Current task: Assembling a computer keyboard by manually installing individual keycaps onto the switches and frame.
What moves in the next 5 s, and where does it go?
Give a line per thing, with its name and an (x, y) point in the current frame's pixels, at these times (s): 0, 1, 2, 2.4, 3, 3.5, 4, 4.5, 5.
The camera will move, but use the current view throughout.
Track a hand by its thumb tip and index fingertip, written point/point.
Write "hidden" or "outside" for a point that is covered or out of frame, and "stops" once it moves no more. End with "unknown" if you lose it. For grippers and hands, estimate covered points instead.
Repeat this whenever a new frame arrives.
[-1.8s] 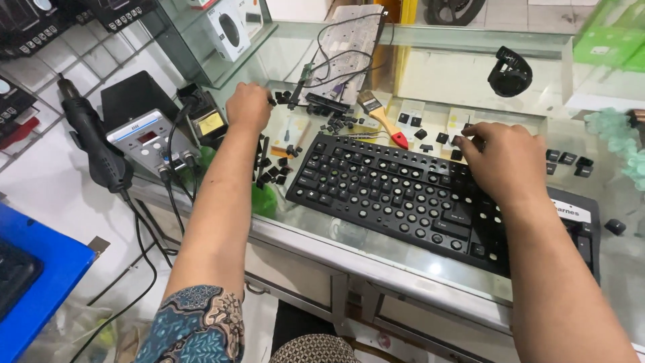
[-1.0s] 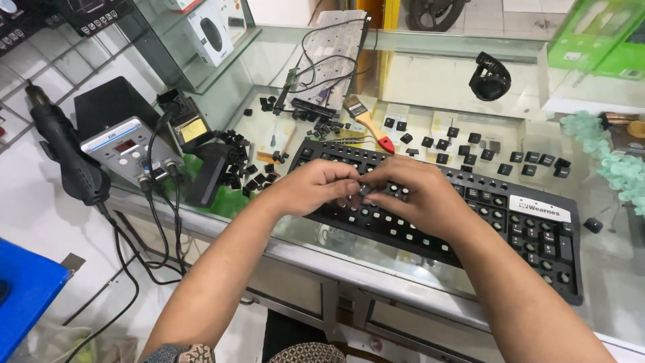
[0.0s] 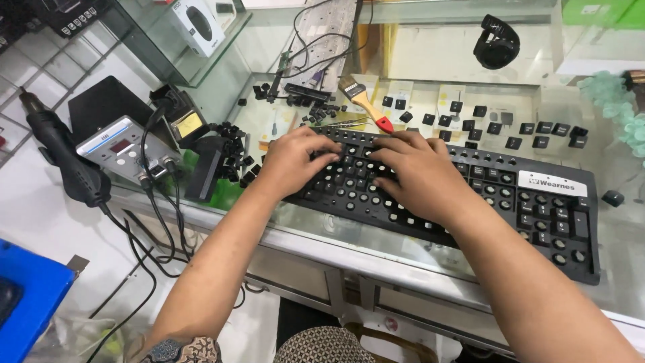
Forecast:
black keycap: (242, 102) (242, 102) (245, 91) (335, 148) (361, 148) (341, 153) (339, 151) (345, 148) (356, 157)
left hand: (335, 155)/(338, 149) (335, 156)/(337, 161) (244, 97)/(247, 90) (330, 151)/(326, 136) (354, 147)/(358, 110) (339, 151)/(356, 133) (344, 154)/(360, 139) (349, 150)/(363, 138) (359, 158)/(364, 159)
right hand: (380, 182)/(374, 162) (379, 182)/(374, 162) (377, 185)/(375, 166) (363, 168)/(356, 153) (372, 154)/(359, 137) (383, 160)/(376, 147) (381, 166)/(378, 156) (378, 165)/(375, 156) (372, 164)/(370, 154)

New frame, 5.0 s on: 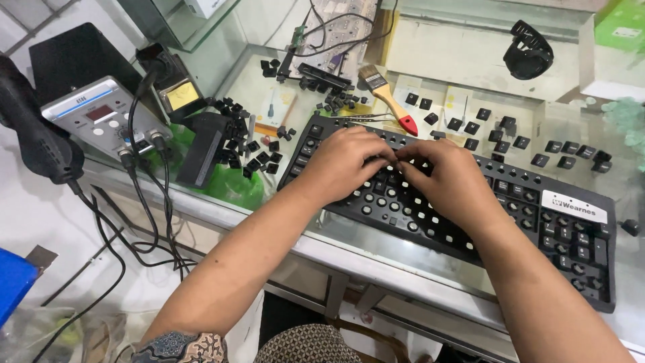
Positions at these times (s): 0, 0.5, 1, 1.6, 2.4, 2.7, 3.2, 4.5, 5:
black keycap: hidden hidden hidden hidden hidden (271, 74) (304, 87) (297, 186) (297, 183)
left hand: (386, 159)/(391, 160) (383, 161)/(389, 161) (385, 162)/(388, 162) (382, 167)/(387, 164) (253, 77)/(271, 74) (264, 82)/(268, 76) (294, 86)/(298, 82) (291, 188)/(298, 184) (286, 186)/(293, 190)
right hand: (400, 167)/(397, 156) (400, 169)/(397, 162) (397, 164)/(393, 158) (395, 169)/(391, 163) (410, 156)/(402, 151) (419, 156)/(413, 153) (415, 163)/(408, 157) (388, 203)/(386, 166) (389, 205)/(384, 169)

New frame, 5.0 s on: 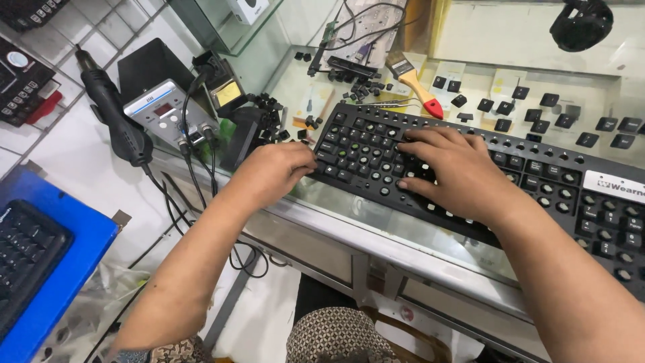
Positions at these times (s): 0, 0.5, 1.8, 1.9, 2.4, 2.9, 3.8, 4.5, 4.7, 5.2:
black keycap: hidden hidden hidden hidden (305, 54) (394, 137) (434, 122) (354, 90) (362, 91) hidden
left hand: (308, 167)/(313, 171) (306, 163)/(311, 163) (289, 73)/(294, 62) (290, 72)/(296, 54) (300, 57)/(303, 40) (390, 145)/(388, 125) (428, 132)/(446, 118) (351, 89)/(349, 75) (354, 95)/(352, 87) (378, 123)/(376, 107)
right hand: (403, 184)/(401, 150) (403, 183)/(401, 151) (407, 179)/(403, 153) (407, 178)/(403, 153) (413, 164)/(407, 139) (403, 152)/(402, 134) (435, 127)/(450, 106) (438, 133)/(429, 120) (432, 137)/(422, 125) (411, 149)/(405, 132)

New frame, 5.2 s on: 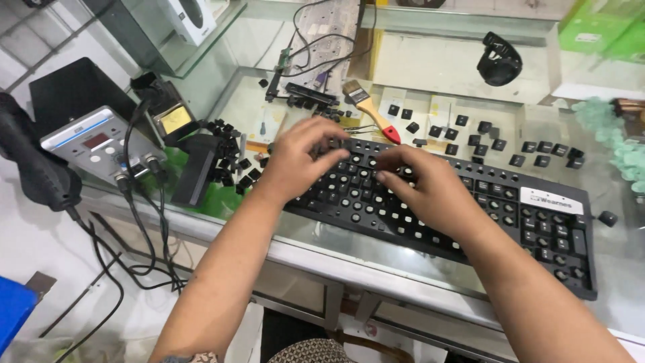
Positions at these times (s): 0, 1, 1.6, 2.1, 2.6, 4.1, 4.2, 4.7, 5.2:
black keycap: hidden hidden hidden (355, 164) (365, 162) (548, 241) (534, 250) (531, 246) (527, 247)
left hand: (349, 153)/(348, 138) (235, 100)/(229, 98) (263, 139)/(272, 138) (353, 157)/(348, 157) (357, 161)/(355, 146) (404, 155)/(403, 148) (402, 157)/(402, 152) (399, 158)/(399, 154) (400, 160)/(401, 157)
right hand: (383, 178)/(376, 161) (425, 114)/(423, 108) (416, 136)/(416, 120) (367, 180)/(361, 156) (370, 172)/(367, 151) (544, 254)/(549, 242) (530, 257)/(531, 251) (534, 253)/(533, 243) (528, 252)/(527, 247)

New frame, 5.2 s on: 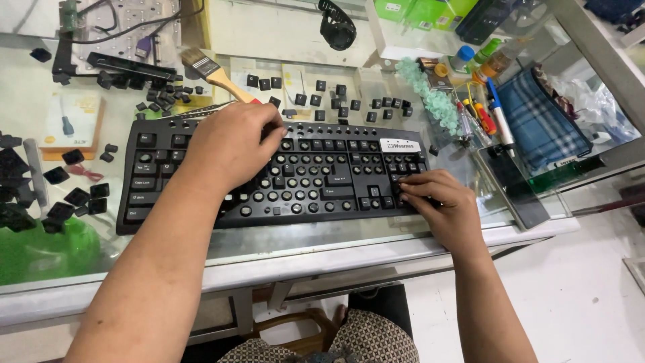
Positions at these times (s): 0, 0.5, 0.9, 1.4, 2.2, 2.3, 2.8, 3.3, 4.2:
black keycap: (40, 54) (40, 54) (40, 54) (40, 54) (26, 33) (76, 59) (381, 157) (362, 103) (193, 124)
left hand: (278, 133)/(278, 131) (276, 134)/(276, 133) (275, 137)/(276, 136) (169, 73)/(177, 64) (25, 40)/(28, 28) (60, 70)/(58, 50) (379, 162)/(382, 144) (359, 110)/(362, 92) (196, 134)/(193, 112)
right hand: (401, 192)/(401, 188) (400, 192)/(399, 189) (398, 194)/(398, 190) (414, 181)/(408, 177) (417, 185)/(412, 171) (418, 184)/(412, 172) (406, 181)/(413, 159) (370, 112)/(372, 95) (321, 130)/(309, 121)

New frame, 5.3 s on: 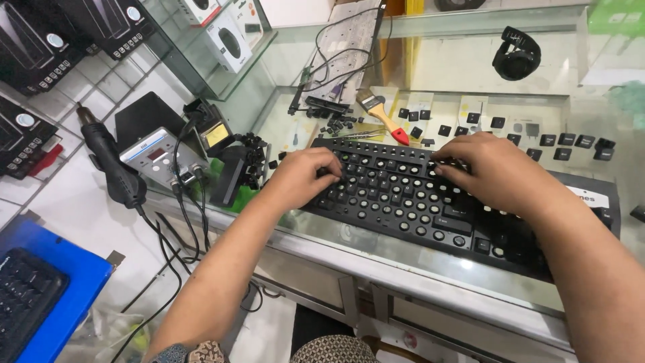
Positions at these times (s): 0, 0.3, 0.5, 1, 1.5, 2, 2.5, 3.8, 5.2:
left hand: (337, 179)/(337, 178) (335, 177)/(340, 176) (332, 169)/(340, 172) (337, 174)/(343, 169) (333, 171)/(342, 174) (339, 181)/(346, 177) (337, 179)/(343, 178) (263, 122)/(268, 118) (257, 141)/(261, 138)
right hand: (438, 171)/(433, 160) (437, 171)/(432, 160) (438, 174)/(433, 161) (437, 175)/(433, 162) (437, 176)/(432, 163) (437, 176)/(432, 165) (437, 177)/(431, 166) outside (579, 94)/(574, 93)

